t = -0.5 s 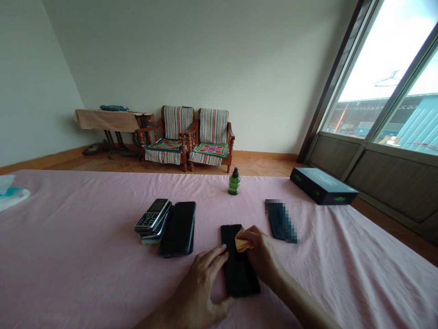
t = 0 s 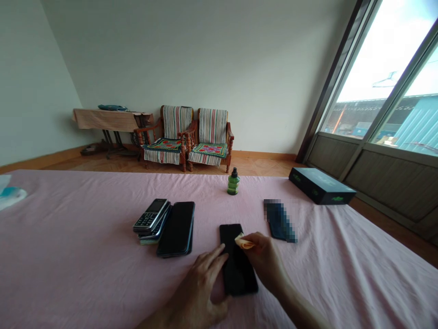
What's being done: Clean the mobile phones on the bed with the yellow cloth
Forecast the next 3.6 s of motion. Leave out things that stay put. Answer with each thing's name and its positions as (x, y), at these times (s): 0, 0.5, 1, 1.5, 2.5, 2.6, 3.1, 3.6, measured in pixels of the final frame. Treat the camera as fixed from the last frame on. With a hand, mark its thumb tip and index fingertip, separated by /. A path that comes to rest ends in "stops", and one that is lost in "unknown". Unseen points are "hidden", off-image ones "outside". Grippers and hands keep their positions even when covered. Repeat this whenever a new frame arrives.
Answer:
black smartphone: (237, 259) (237, 257) (224, 250) (216, 245) (213, 242) (213, 242) (194, 223) (180, 225)
yellow cloth: (244, 242) (247, 242) (238, 239) (225, 220) (243, 240) (243, 241) (242, 245) (237, 248)
left hand: (221, 299)/(232, 256) (227, 295)/(234, 260) (223, 277)/(229, 246) (217, 268)/(226, 255) (215, 258)/(219, 260) (214, 257)/(218, 259) (190, 239)/(196, 223) (179, 238)/(199, 224)
right hand: (243, 244)/(237, 245) (241, 245)/(240, 246) (236, 235)/(232, 235) (224, 225)/(215, 221) (239, 244)/(234, 242) (239, 244)/(234, 243) (238, 244)/(233, 243) (240, 240)/(237, 238)

